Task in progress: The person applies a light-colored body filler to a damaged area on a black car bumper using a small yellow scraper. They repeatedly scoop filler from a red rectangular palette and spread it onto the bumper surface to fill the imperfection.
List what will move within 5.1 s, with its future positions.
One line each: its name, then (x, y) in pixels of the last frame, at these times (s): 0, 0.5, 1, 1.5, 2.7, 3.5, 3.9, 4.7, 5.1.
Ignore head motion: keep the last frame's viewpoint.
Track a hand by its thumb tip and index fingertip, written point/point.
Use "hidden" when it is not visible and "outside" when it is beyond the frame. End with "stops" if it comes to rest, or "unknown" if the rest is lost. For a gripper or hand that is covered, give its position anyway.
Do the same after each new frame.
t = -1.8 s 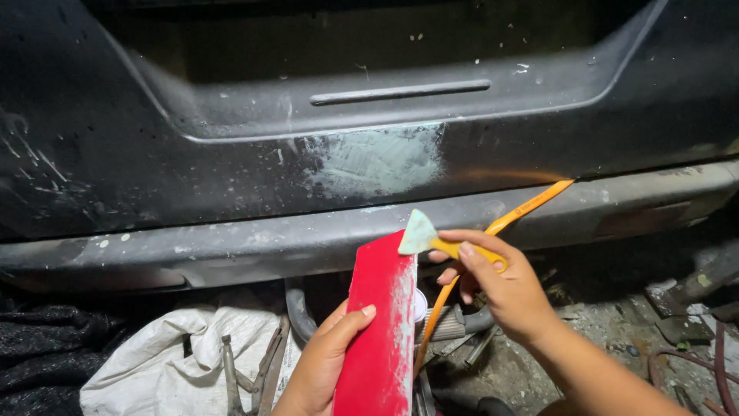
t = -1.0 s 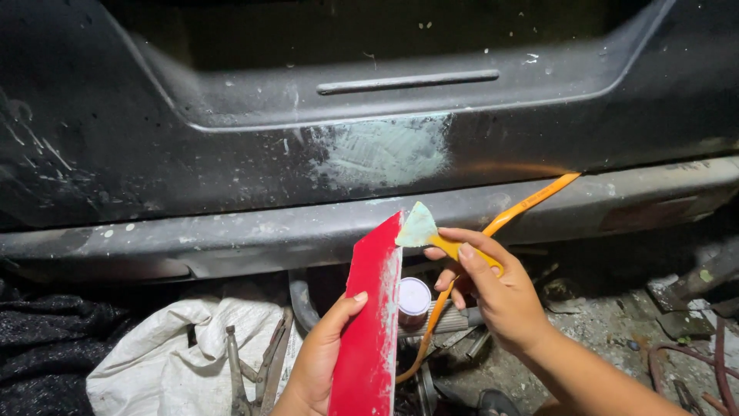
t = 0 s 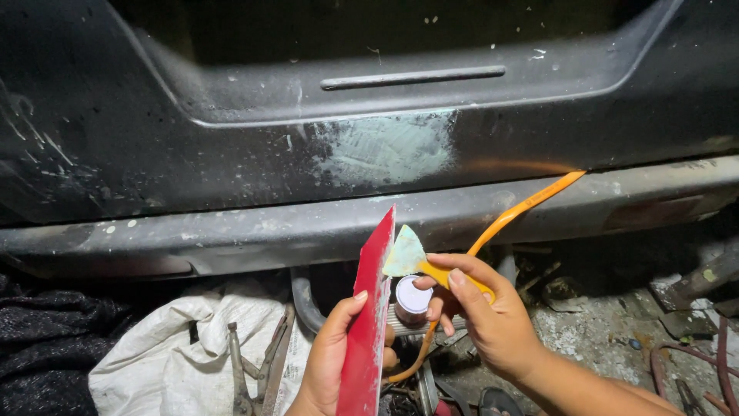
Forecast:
red rectangular palette: (368, 318) (358, 305) (362, 310) (373, 308) (345, 295) (368, 325) (354, 328) (328, 330) (354, 342)
small yellow scraper: (426, 267) (431, 261) (431, 252) (426, 261) (437, 264) (413, 282) (396, 297) (429, 276) (443, 238)
left hand: (365, 294)/(385, 305) (356, 289)/(375, 270) (360, 285)/(387, 278) (370, 287)/(385, 288) (330, 279)/(323, 267) (347, 299)/(352, 285) (333, 298)/(345, 282) (305, 303)/(315, 283) (337, 315)/(343, 290)
right hand: (453, 275)/(428, 261) (459, 268)/(434, 253) (450, 256)/(431, 244) (444, 268)/(421, 256) (457, 261)/(433, 259) (437, 298)/(414, 271) (441, 311)/(405, 295) (454, 288)/(431, 278) (468, 260)/(449, 249)

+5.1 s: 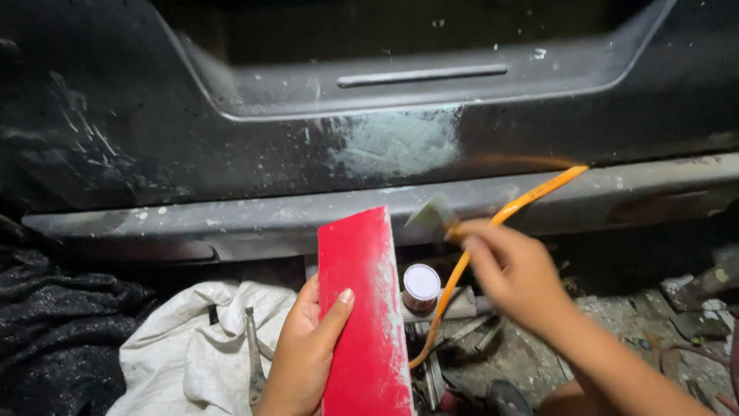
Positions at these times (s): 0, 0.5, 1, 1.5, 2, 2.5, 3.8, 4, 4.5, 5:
red rectangular palette: (364, 318) (377, 320) (389, 323) (397, 337) (384, 331) (383, 329) (358, 325) (353, 327) (329, 313) (345, 304)
small yellow scraper: (448, 224) (446, 268) (495, 193) (466, 212) (451, 253) (487, 214) (423, 268) (415, 274) (403, 332) (418, 272)
left hand: (349, 291)/(355, 272) (367, 302)/(371, 278) (379, 314)/(382, 290) (391, 330)/(396, 308) (375, 322)/(382, 292) (372, 326)/(381, 292) (347, 302)/(351, 286) (341, 301)/(344, 283) (311, 289)/(317, 276) (324, 279)/(329, 266)
right hand: (471, 245)/(453, 235) (471, 279)/(452, 274) (516, 216)/(503, 209) (485, 235)/(467, 223) (473, 267)/(459, 263) (500, 240)/(489, 255) (434, 284)/(457, 302) (430, 291)/(438, 308) (418, 343)/(448, 350) (435, 286)/(459, 306)

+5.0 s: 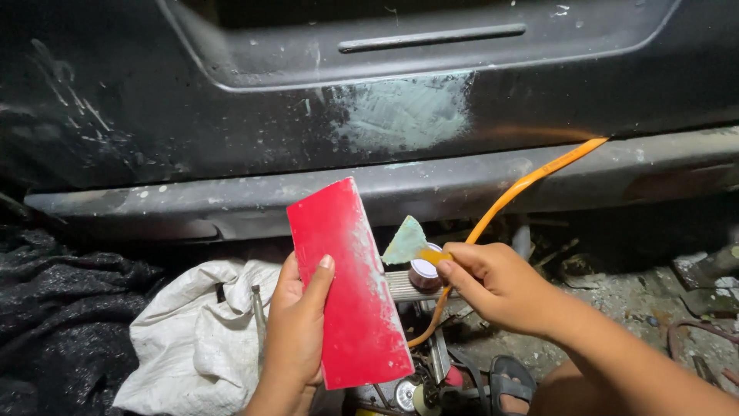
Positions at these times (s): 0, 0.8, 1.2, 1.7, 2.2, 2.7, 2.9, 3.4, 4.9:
red rectangular palette: (348, 283) (358, 269) (363, 277) (364, 289) (368, 299) (340, 294) (337, 294) (364, 296) (351, 215)
small yellow scraper: (423, 251) (416, 304) (424, 270) (443, 247) (408, 277) (407, 291) (435, 258) (469, 189) (485, 160)
left hand: (325, 258)/(331, 245) (339, 245)/(343, 235) (345, 248)/(352, 239) (354, 266)/(366, 269) (371, 272)/(385, 285) (340, 264)/(351, 266) (328, 266)/(349, 276) (365, 266)/(383, 286) (349, 223)/(324, 204)
right hand: (440, 265)/(466, 285) (431, 312)/(457, 322) (436, 281)/(459, 302) (457, 265)/(466, 291) (439, 296)/(416, 260) (448, 298)/(412, 280) (460, 272)/(440, 264) (482, 205)/(470, 232) (493, 178)/(482, 187)

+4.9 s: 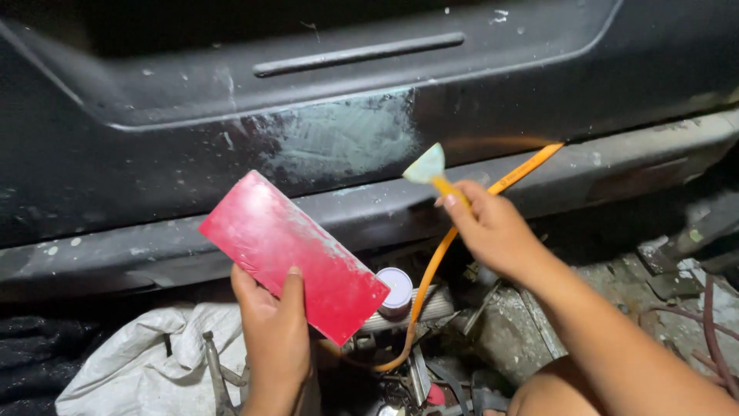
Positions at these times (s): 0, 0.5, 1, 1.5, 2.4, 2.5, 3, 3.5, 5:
red rectangular palette: (294, 257) (278, 253) (266, 256) (264, 252) (259, 244) (257, 244) (258, 245) (250, 246) (329, 282)
small yellow scraper: (439, 180) (419, 176) (401, 179) (437, 158) (400, 197) (381, 186) (365, 176) (375, 179) (432, 288)
left hand: (291, 269)/(262, 247) (276, 266)/(251, 245) (263, 267)/(237, 244) (263, 265)/(243, 245) (259, 256)/(236, 236) (258, 257)/(228, 233) (258, 257)/(235, 236) (249, 258)/(228, 238) (321, 285)/(312, 264)
right hand: (448, 200)/(439, 208) (436, 187)/(425, 200) (413, 187)/(408, 201) (435, 160)/(458, 191) (414, 208)/(393, 144) (405, 204)/(388, 139) (388, 201)/(375, 139) (392, 206)/(379, 139) (441, 297)/(434, 294)

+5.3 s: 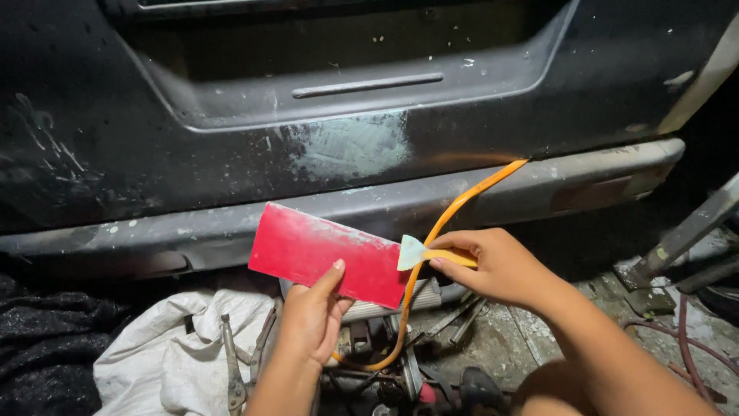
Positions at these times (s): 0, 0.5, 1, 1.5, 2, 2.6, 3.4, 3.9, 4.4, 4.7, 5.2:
red rectangular palette: (329, 255) (341, 263) (382, 282) (338, 264) (330, 272) (324, 276) (328, 277) stops
small yellow scraper: (426, 254) (432, 253) (428, 247) (441, 251) (433, 252) (425, 256) (416, 260) stops
left hand: (343, 264)/(344, 262) (357, 272)/(358, 261) (402, 296)/(403, 325) (356, 275)/(360, 271) (362, 283)/(344, 349) (358, 288)/(351, 347) (362, 291)/(360, 346) (364, 289)/(375, 329) (366, 289)/(377, 325) (366, 289)/(377, 326) (367, 290)/(376, 332)
right hand: (433, 264)/(425, 254) (437, 266)/(426, 250) (434, 261)/(424, 246) (447, 265)/(437, 246) (439, 266)/(432, 243) (431, 270)/(423, 247) (420, 273)/(411, 255) stops

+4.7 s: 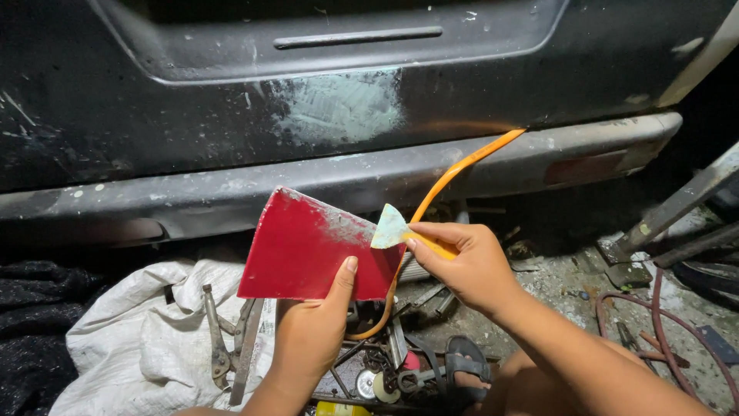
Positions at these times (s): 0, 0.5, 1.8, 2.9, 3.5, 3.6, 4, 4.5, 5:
left hand: (355, 262)/(365, 300) (356, 264)/(365, 306) (358, 267)/(368, 314) (355, 269)/(358, 326) (355, 271)/(363, 325) (356, 270)/(364, 326) (357, 270)/(364, 303) (357, 271)/(363, 299) (357, 273)/(365, 312)

